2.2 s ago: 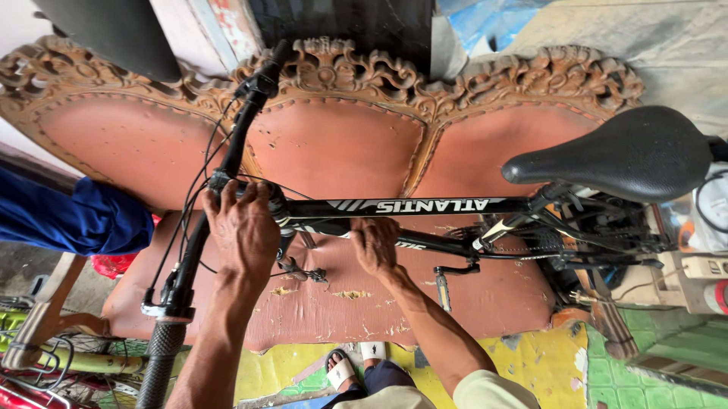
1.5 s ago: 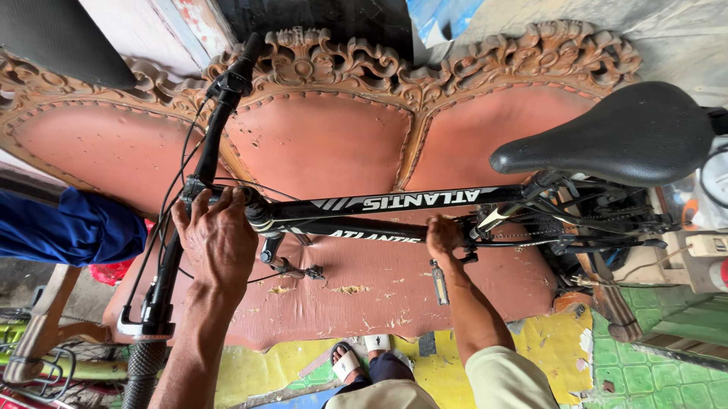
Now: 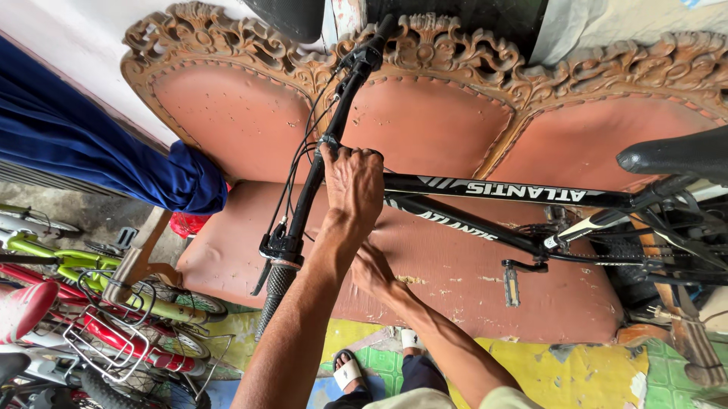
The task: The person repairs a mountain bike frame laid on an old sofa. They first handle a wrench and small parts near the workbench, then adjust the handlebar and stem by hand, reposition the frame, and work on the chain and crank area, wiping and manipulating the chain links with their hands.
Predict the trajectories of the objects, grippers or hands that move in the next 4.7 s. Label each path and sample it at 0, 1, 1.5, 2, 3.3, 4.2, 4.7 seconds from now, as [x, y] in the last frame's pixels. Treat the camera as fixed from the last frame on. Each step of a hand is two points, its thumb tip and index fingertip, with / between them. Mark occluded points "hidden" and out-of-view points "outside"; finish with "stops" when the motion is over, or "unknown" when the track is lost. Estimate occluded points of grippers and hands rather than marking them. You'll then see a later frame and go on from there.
black Atlantis mountain bike frame: [518, 192] [517, 191] [512, 192] [506, 192] [506, 192] [524, 164] [536, 157]
small brown rag: [359, 250] [382, 217] [381, 222] [371, 248] [316, 270] [353, 208] [356, 201]
left hand: [369, 172]/[370, 175] [368, 222]/[358, 215] [372, 221]/[363, 217] [364, 281]/[352, 260] [302, 251]/[312, 252] [349, 207]/[356, 200] [352, 191]/[359, 196]
right hand: [350, 249]/[343, 245] [368, 202]/[365, 210] [366, 209]/[365, 211] [374, 236]/[364, 233] [350, 156]/[358, 137] [361, 150]/[377, 133] [366, 152]/[379, 136]

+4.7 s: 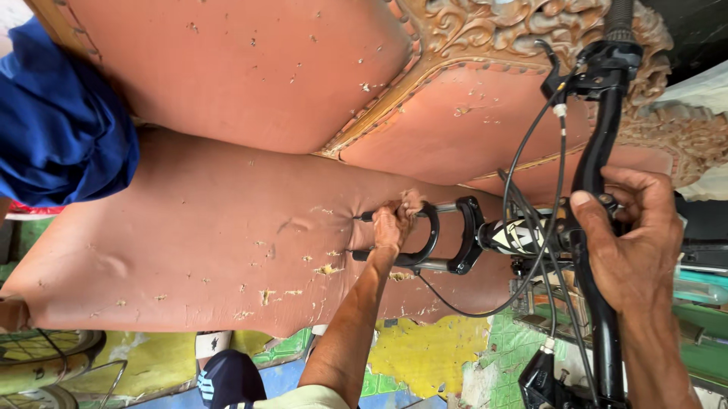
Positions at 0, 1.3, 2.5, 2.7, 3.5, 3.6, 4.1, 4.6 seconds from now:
black Atlantis mountain bike frame: [694, 227] [670, 229] [683, 246] [670, 247] [605, 237] stops
small brown rag: [408, 204] [404, 289] [387, 259] [393, 259] [415, 335] [426, 347] [422, 280] [420, 260]
left hand: [408, 192]/[408, 197] [398, 272]/[401, 266] [382, 235]/[391, 227] [401, 242]/[408, 239] [439, 331]/[433, 326] [442, 329]/[440, 319] [414, 314]/[414, 299] [388, 281]/[386, 268]
right hand: [578, 199]/[605, 183] [571, 182]/[601, 170] [571, 191]/[599, 173] [570, 190]/[599, 172] [496, 390]/[498, 376] [446, 372]/[450, 352] [427, 288]/[421, 283] [415, 247]/[409, 241]

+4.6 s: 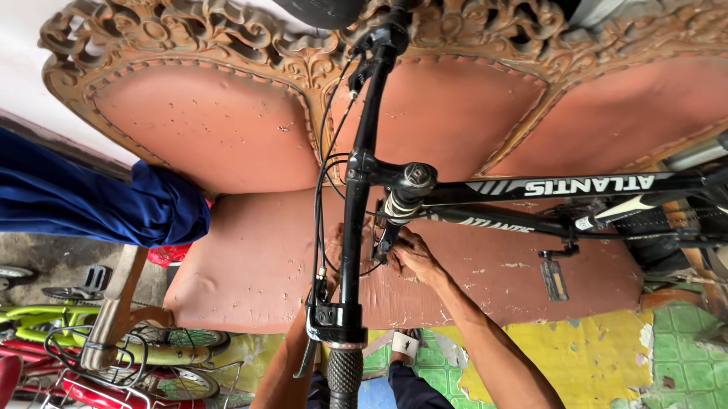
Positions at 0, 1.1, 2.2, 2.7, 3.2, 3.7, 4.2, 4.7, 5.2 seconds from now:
small brown rag: [395, 252] [400, 259] [399, 266] [395, 269] [405, 263] [399, 232] [416, 263] [505, 333] [575, 360]
left hand: [348, 271]/[348, 261] [361, 256]/[364, 248] [356, 267]/[360, 263] [348, 270]/[353, 266] [356, 255]/[361, 253] [360, 248]/[364, 248] [385, 291]/[385, 292] [437, 358]/[428, 345] [467, 393]/[451, 377]
right hand: [386, 241]/[380, 237] [403, 254]/[401, 259] [400, 253]/[401, 251] [392, 259]/[390, 247] [409, 250]/[402, 247] [391, 216]/[389, 216] [424, 256]/[431, 244] [515, 313]/[520, 310] [620, 354]/[600, 335]

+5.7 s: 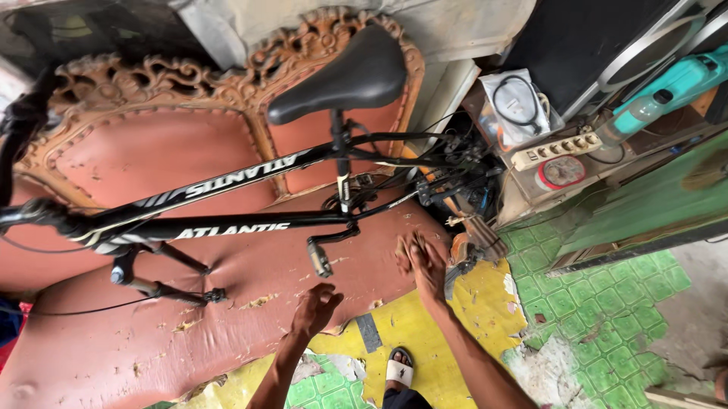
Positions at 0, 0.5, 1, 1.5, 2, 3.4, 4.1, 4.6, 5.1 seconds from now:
small brown rag: [405, 252] [355, 153] [371, 164] [342, 135] [340, 137] [378, 135] [394, 141] [365, 149] [391, 152]
left hand: [345, 292]/[337, 283] [345, 222]/[334, 208] [329, 167]/[314, 146] [329, 151]/[323, 131] [329, 152]/[322, 127] [337, 126]/[325, 126] [339, 129]/[322, 124] [330, 132]/[318, 126] [336, 132]/[326, 133]
right hand: [414, 245]/[414, 232] [352, 153]/[352, 147] [371, 148]/[363, 140] [333, 126]/[341, 116] [335, 136]/[343, 130] [387, 118]/[377, 114] [398, 136]/[387, 140] [363, 152]/[360, 146] [396, 152]/[394, 158]

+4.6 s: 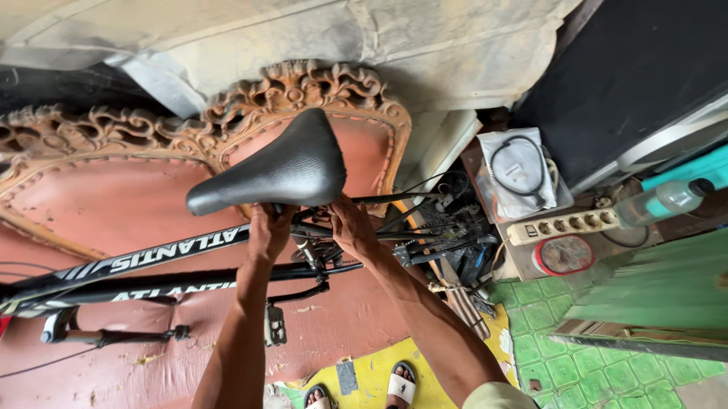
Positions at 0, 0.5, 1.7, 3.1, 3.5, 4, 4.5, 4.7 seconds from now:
small brown rag: [336, 210] [355, 227] [399, 211] [442, 260] [416, 245] [384, 260] [384, 251] [366, 258]
left hand: [292, 195]/[282, 185] [296, 199]/[287, 197] [280, 214]/[269, 206] [292, 200]/[288, 201] [296, 200]/[291, 202] [292, 201]/[286, 208] [293, 200]/[286, 206] [292, 201]/[286, 213]
right hand: [333, 213]/[331, 206] [360, 229]/[358, 233] [402, 192]/[402, 198] [456, 243]/[442, 242] [431, 229]/[424, 231] [399, 243]/[389, 245] [389, 236]/[385, 244] [377, 245]/[367, 246]

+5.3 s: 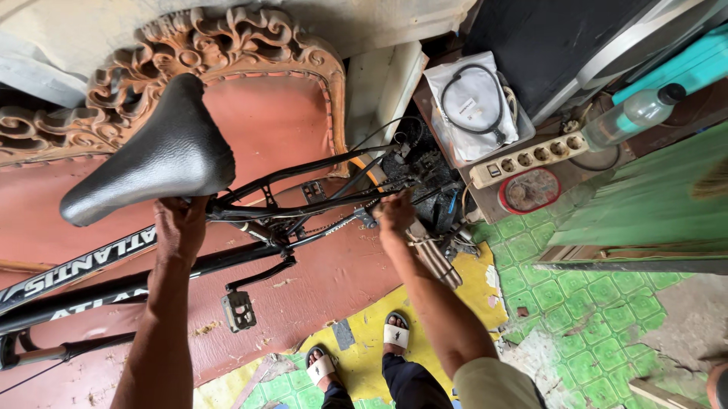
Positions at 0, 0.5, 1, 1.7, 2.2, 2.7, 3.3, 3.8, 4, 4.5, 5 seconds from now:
black Atlantis mountain bike frame: [91, 261] [92, 262] [91, 265] [105, 256] [94, 253] [91, 259] [91, 259] [85, 260] [84, 255] [82, 267] [78, 253]
small brown rag: [382, 207] [419, 201] [383, 212] [401, 205] [402, 194] [403, 182] [395, 177] [304, 206] [290, 217] [275, 229] [282, 223]
left hand: [210, 186]/[207, 196] [209, 188]/[207, 203] [208, 191]/[207, 194] [207, 190]/[211, 174] [215, 162]/[218, 161] [302, 248]/[291, 240] [316, 255]/[315, 243] [286, 247]/[280, 238] [288, 246]/[280, 234] [286, 251]/[277, 239] [240, 250]/[236, 244]
right hand: [402, 186]/[389, 192] [428, 188]/[423, 189] [384, 192]/[382, 195] [387, 203]/[394, 195] [392, 203]/[396, 179] [395, 187]/[402, 168] [389, 184]/[382, 181] [317, 218]/[296, 210] [298, 228]/[281, 221] [285, 238]/[267, 234] [297, 232]/[276, 229]

